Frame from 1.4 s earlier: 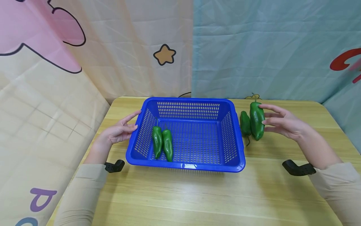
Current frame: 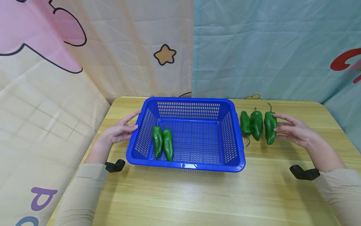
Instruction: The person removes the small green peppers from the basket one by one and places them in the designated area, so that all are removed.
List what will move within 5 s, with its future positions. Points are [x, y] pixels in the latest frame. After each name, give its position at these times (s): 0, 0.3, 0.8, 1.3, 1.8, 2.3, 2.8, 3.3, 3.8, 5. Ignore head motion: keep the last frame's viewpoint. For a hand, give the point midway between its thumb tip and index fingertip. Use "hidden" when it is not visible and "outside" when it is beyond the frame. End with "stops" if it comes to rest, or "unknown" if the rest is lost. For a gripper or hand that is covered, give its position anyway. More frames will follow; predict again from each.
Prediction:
right hand: [276, 123] [277, 125] [276, 126] [273, 124] [272, 121] [271, 118] [272, 118] [277, 116] [266, 109] [212, 110]

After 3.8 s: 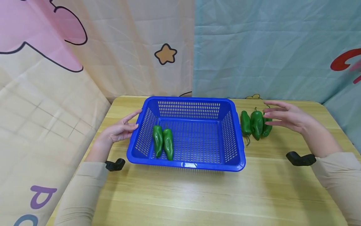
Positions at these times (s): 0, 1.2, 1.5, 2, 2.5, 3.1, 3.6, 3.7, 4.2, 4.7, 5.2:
small green pepper: [168, 144] [168, 144] [168, 144] [168, 144] [168, 144] [168, 144] [168, 144] [168, 144] [169, 144] [171, 143] [175, 134]
right hand: [267, 109] [212, 109] [201, 114] [180, 123] [170, 132] [167, 138] [165, 138] [164, 139] [167, 139] [168, 138] [173, 127]

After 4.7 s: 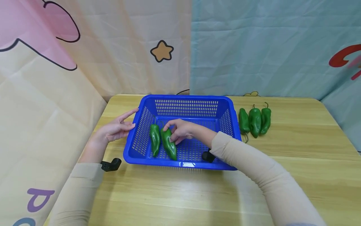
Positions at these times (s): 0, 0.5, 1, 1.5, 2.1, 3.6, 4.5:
small green pepper: [169, 143] [172, 134] [182, 126] [192, 121] [204, 115] [255, 110] [276, 119]
right hand: [166, 138] [171, 126] [181, 118] [193, 112] [207, 106] [264, 98] [284, 113]

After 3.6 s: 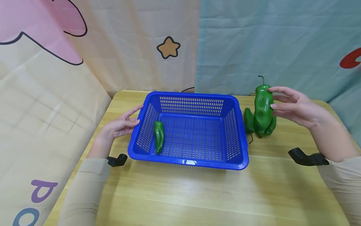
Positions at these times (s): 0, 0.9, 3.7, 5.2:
small green pepper: [263, 110] [284, 120] hidden [283, 125]
right hand: [272, 98] [292, 114] unknown

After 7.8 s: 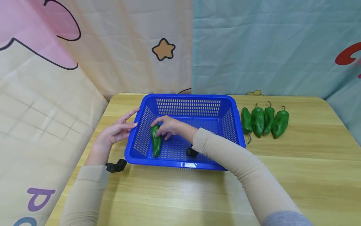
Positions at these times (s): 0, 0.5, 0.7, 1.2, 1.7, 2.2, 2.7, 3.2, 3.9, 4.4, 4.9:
small green pepper: [156, 139] [156, 138] [156, 138] [158, 139] [158, 137] [164, 133] [171, 129] [181, 124] [196, 114] [215, 109] [234, 105]
right hand: [151, 132] [151, 133] [152, 134] [153, 134] [154, 131] [160, 127] [168, 121] [180, 115] [197, 105] [216, 99] [237, 95]

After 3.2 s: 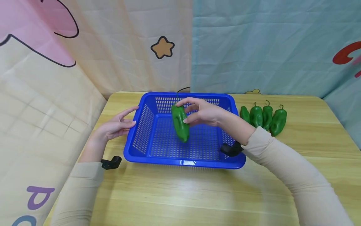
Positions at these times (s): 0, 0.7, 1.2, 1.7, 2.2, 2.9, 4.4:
small green pepper: [180, 122] [196, 113] [214, 108] [233, 104] [253, 102] [276, 108] [294, 127]
right hand: [179, 114] [196, 104] [215, 98] [236, 94] [259, 90] [283, 97] [302, 121]

